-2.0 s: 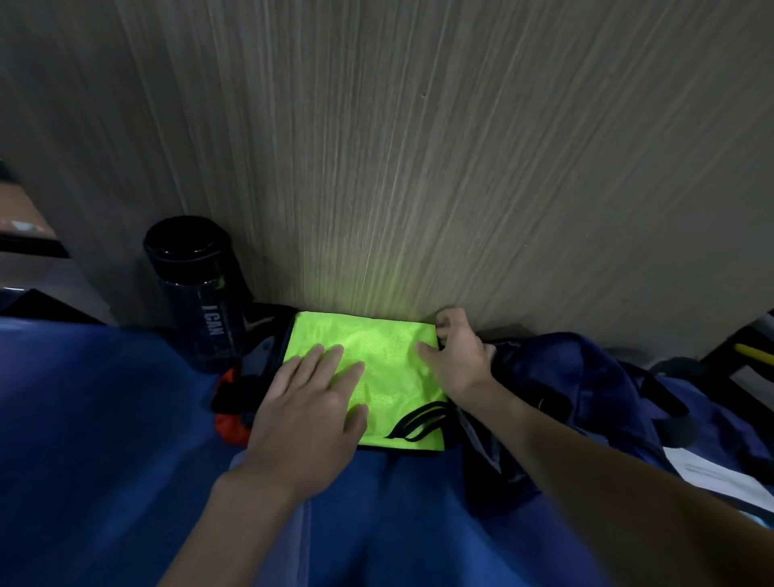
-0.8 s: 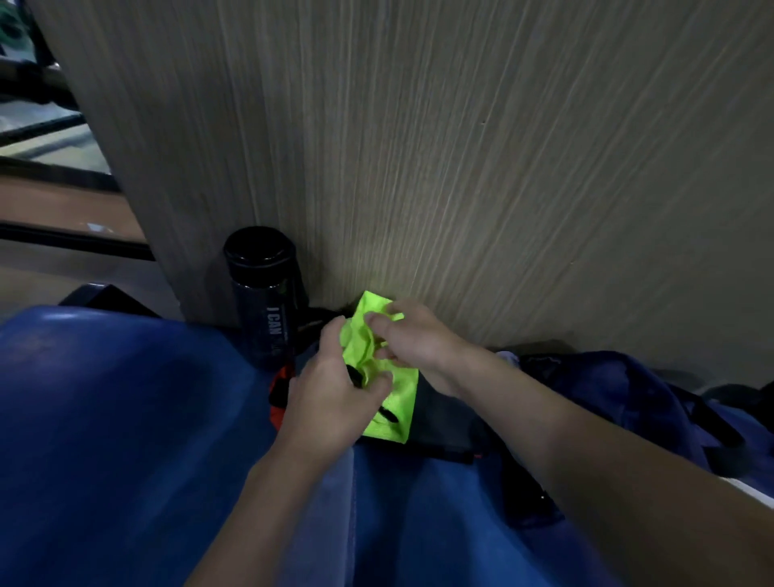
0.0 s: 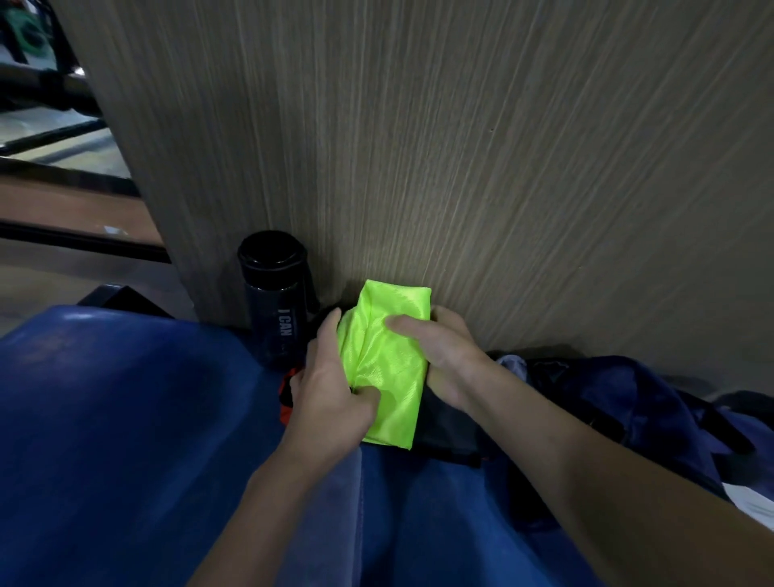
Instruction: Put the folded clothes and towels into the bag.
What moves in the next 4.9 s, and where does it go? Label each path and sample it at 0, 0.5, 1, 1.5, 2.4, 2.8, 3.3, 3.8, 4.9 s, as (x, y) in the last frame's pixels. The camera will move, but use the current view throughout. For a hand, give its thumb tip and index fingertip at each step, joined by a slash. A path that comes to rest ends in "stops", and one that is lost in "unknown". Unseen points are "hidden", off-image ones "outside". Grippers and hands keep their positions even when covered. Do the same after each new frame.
neon green garment: (387, 363) (513, 408) outside outside outside outside outside (659, 422) (650, 397)
navy duffel bag: (659, 448) (659, 448) (659, 448) (659, 448) (700, 582) (673, 567) outside (700, 552) (674, 538)
left hand: (380, 390)/(345, 303) (505, 395)/(491, 343) outside outside (769, 542)/outside (749, 463)/(747, 457) outside (745, 423)/outside (686, 433)/outside
right hand: (379, 325)/(392, 317) (540, 358)/(556, 304) outside outside outside outside outside (693, 416)/(707, 399) (644, 420)/(642, 361)

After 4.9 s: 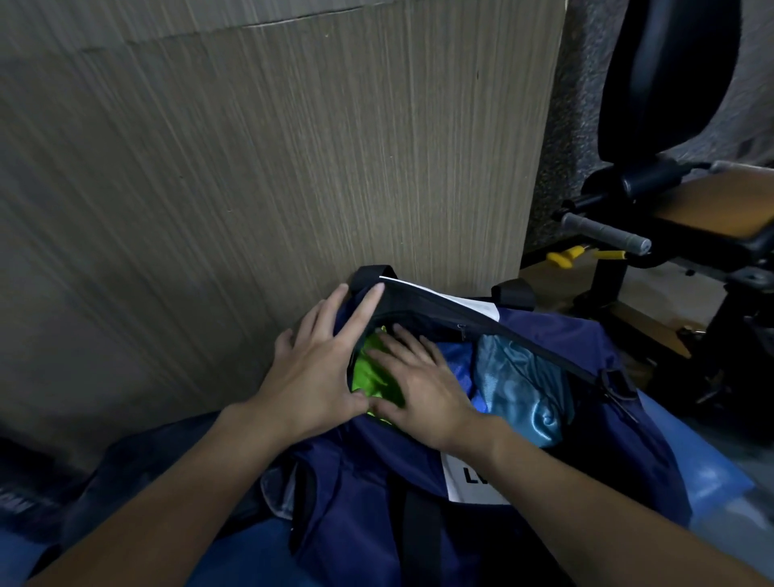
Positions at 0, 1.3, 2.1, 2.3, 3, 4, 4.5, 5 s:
neon green garment: (375, 373) (368, 389) (393, 420) stops
dark gray garment: (133, 466) (133, 466) (133, 466) (133, 466) (186, 481) (117, 497) (91, 509) (72, 509)
navy duffel bag: (472, 466) (480, 476) (518, 423) stops
left hand: (384, 397)/(376, 280) (366, 421)/(367, 311) (157, 496)/(162, 453) (163, 480)/(172, 445) (177, 496)/(186, 457) (83, 464)/(99, 450) (107, 508)/(42, 455) (82, 505)/(49, 459)
right hand: (362, 400)/(364, 344) (363, 425)/(370, 362) (182, 522)/(166, 513) (208, 484)/(208, 448) (251, 431)/(262, 403) (134, 439)/(149, 412) (127, 453)/(165, 411) (74, 472)/(147, 408)

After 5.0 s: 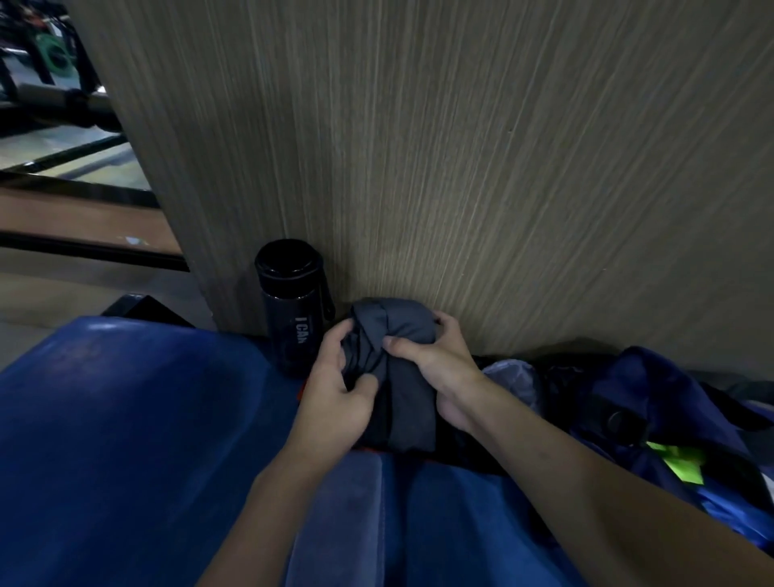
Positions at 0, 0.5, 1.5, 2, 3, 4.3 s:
dark gray garment: (395, 375) (522, 413) outside outside outside outside
navy duffel bag: (677, 460) (677, 460) (677, 460) (677, 460) outside (764, 583)
left hand: (371, 370)/(359, 316) (531, 425)/(483, 329) outside outside outside outside
right hand: (377, 339)/(419, 310) (507, 369)/(556, 305) outside outside outside outside/(767, 420)

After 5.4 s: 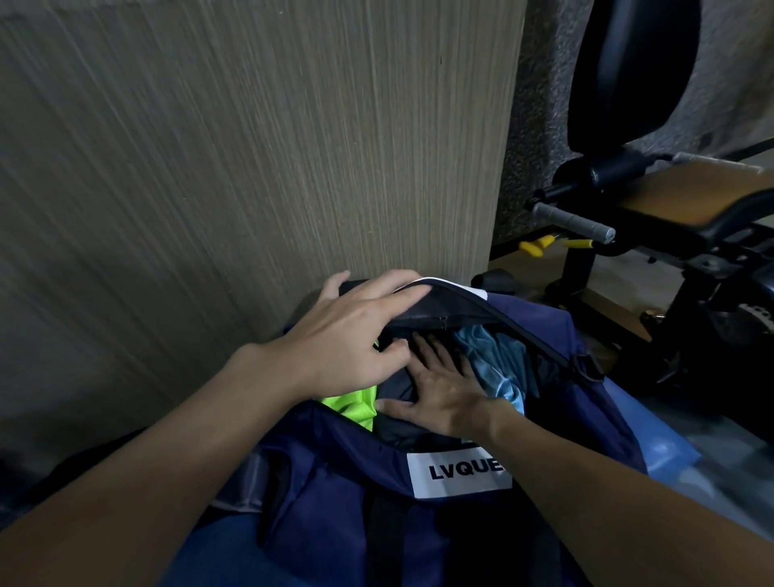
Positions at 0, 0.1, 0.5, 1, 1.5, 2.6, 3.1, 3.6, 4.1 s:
dark gray garment: (397, 393) (395, 392) (389, 411) (409, 415) stops
black garment: (79, 466) (79, 466) (79, 466) (79, 466) (79, 466) (110, 497) outside (36, 526) (77, 507)
navy duffel bag: (441, 466) (443, 466) (449, 476) (466, 397) stops
left hand: (407, 340)/(430, 283) (405, 339)/(429, 282) (394, 351)/(424, 306) (158, 458)/(196, 423) (127, 487)/(133, 452) (142, 491)/(138, 451) (50, 456)/(69, 454) (81, 486)/(64, 453) (107, 486)/(133, 459)
right hand: (376, 402)/(396, 336) (376, 403)/(396, 337) (381, 422)/(387, 388) (201, 515)/(209, 503) (198, 465)/(234, 454) (204, 416)/(211, 413) (80, 435)/(85, 433) (134, 440)/(146, 416) (153, 402)/(207, 388)

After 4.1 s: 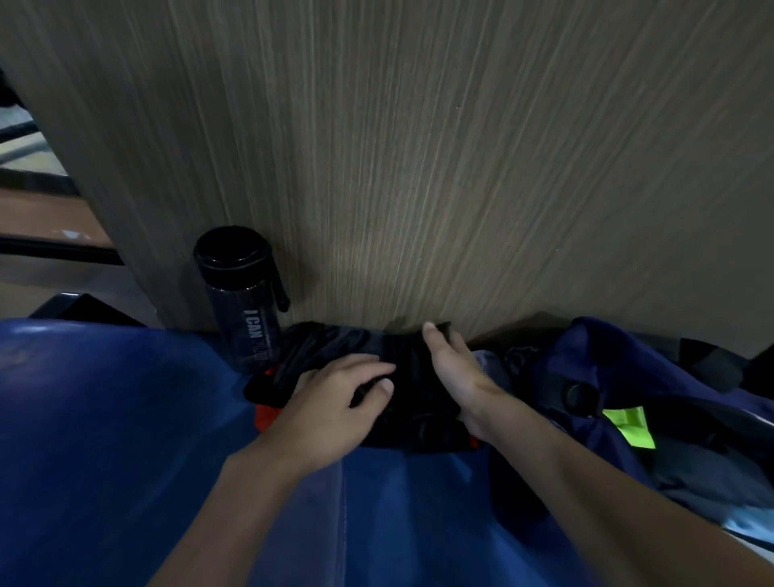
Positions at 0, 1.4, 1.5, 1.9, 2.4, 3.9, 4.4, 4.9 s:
black garment: (405, 390) (329, 377) (329, 379) (354, 343) outside hidden outside outside
navy duffel bag: (665, 460) (665, 460) (665, 460) (665, 460) (665, 460) (665, 460) (594, 507) (594, 514)
left hand: (389, 375)/(397, 360) (313, 388)/(327, 354) (302, 373)/(326, 352) (371, 353)/(329, 295) (554, 411)/(575, 363) outside outside outside
right hand: (428, 317)/(444, 324) (349, 334)/(363, 335) (334, 336)/(358, 339) (361, 310)/(370, 296) (673, 366)/(637, 334) outside outside outside

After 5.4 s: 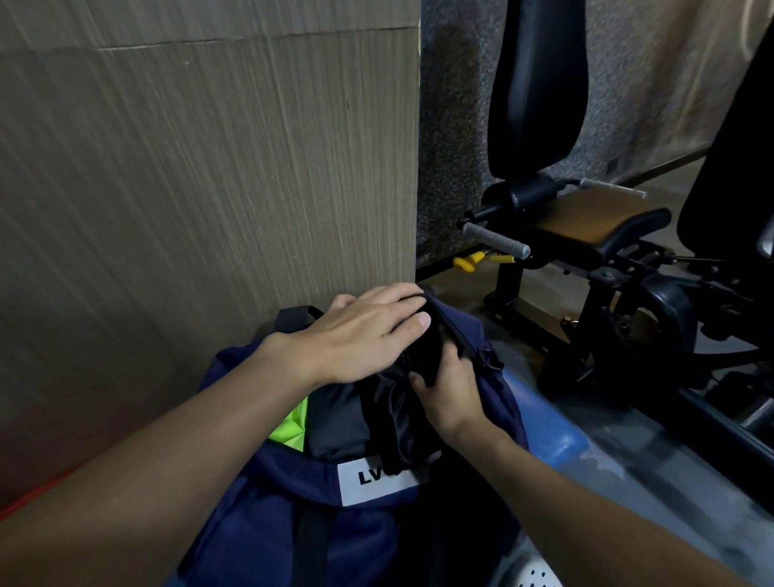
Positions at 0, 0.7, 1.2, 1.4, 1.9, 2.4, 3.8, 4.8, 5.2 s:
black garment: (405, 405) (411, 383) (420, 381) (417, 372) (421, 370) (420, 362) (369, 448) hidden hidden
navy duffel bag: (369, 478) (371, 479) (374, 476) (376, 474) (381, 470) (382, 470) (416, 401) stops
left hand: (427, 313)/(430, 297) (404, 332)/(409, 294) (403, 330)/(408, 296) (392, 333)/(401, 297) (402, 317)/(411, 296) (393, 307)/(409, 293) (30, 491)/(78, 468) (63, 550)/(66, 501) (64, 550)/(62, 497)
right hand: (413, 373)/(434, 341) (374, 412)/(388, 353) (378, 372)/(390, 340) (373, 386)/(380, 342) (380, 387)/(390, 349) (380, 374)/(384, 342) (134, 576)/(155, 574) (137, 474)/(155, 436) (131, 468)/(114, 431)

